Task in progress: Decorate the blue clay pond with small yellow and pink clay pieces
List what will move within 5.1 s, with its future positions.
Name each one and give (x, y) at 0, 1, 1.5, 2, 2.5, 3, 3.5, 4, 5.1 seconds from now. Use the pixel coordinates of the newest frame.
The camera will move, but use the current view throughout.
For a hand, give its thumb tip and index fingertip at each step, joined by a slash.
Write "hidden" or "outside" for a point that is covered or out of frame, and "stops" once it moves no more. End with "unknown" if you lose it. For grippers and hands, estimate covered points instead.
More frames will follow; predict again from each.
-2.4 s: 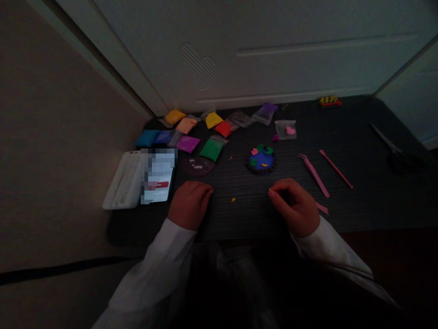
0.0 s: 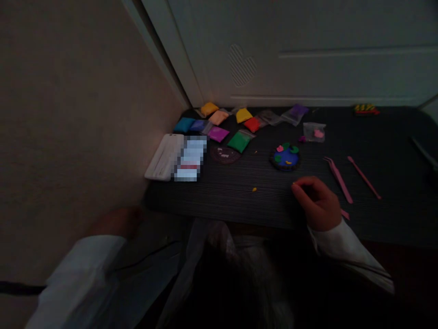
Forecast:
small yellow clay piece: hidden hidden hidden hidden (311, 167) (304, 166) (302, 169) hidden (306, 168)
right hand: (294, 190)/(295, 187) (300, 192)/(297, 178) (308, 183)/(316, 176) (313, 165)/(321, 155) (301, 175)/(313, 162) (296, 173)/(309, 168) (291, 182)/(307, 157) (290, 184)/(307, 148) (295, 182)/(313, 158)

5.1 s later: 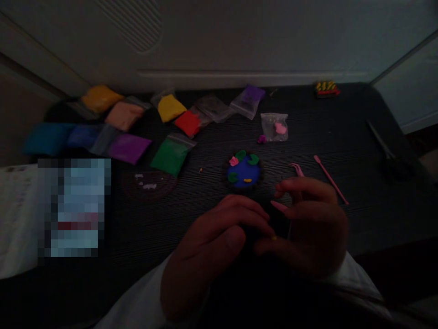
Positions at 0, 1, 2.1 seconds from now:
left hand: (248, 228)/(276, 238) (226, 193)/(230, 214) (261, 239)/(280, 240)
right hand: (260, 249)/(285, 216) (262, 237)/(271, 229) (255, 237)/(269, 220)

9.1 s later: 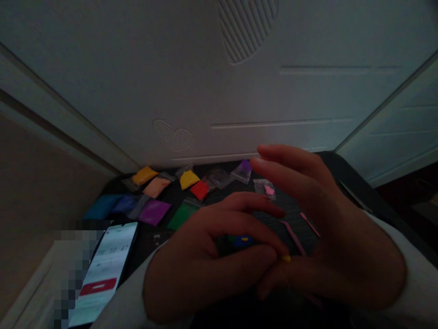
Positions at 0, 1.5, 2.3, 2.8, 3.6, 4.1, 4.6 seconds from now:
small yellow clay piece: (286, 259) (174, 177) (274, 227) (275, 229) (277, 228) (275, 242) (274, 237)
left hand: (267, 261)/(282, 258) (169, 172)/(177, 176) (268, 223)/(271, 217) (245, 210)/(283, 226) unknown
right hand: (264, 295)/(255, 167) (311, 196)/(336, 118) (272, 238)/(266, 165) (274, 239)/(268, 164) (273, 237)/(272, 157) (268, 250)/(264, 165) (268, 245)/(268, 160)

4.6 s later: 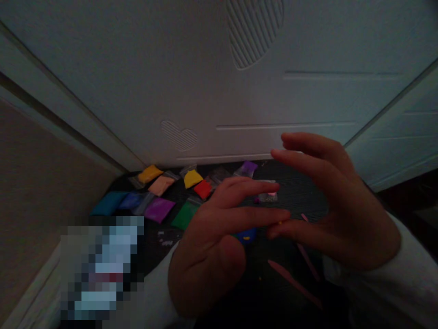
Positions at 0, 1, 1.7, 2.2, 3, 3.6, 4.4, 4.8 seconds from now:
small yellow clay piece: (280, 222) (277, 212) (261, 198) (264, 200) (265, 201) (263, 197) (265, 204) (266, 204)
right hand: (273, 235)/(274, 155) (284, 222)/(285, 150) (282, 215)/(271, 190) (280, 207)/(266, 194) (278, 208)/(266, 194) (277, 208)/(272, 197) (281, 210)/(274, 206) (282, 213)/(274, 210)

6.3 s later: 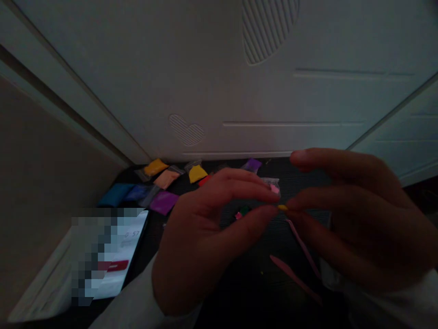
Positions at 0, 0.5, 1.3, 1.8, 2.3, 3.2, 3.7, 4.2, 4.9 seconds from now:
small yellow clay piece: (282, 207) (285, 214) (284, 219) (285, 234) (283, 250) (294, 219) (291, 215) (291, 217) (270, 201)
left hand: (270, 212)/(281, 197) (270, 219)/(288, 212) (266, 224)/(279, 217) (271, 231)/(276, 224) (269, 245)/(275, 239) (266, 230)/(278, 222) (272, 229)/(287, 219) (273, 224)/(284, 215) (269, 203)/(273, 197)
right hand: (301, 214)/(292, 212) (302, 216)/(292, 217) (301, 222)/(290, 216) (302, 235)/(294, 233) (297, 254)/(285, 249) (309, 228)/(305, 222) (306, 224)/(301, 219) (309, 225)/(299, 220) (343, 205)/(343, 191)

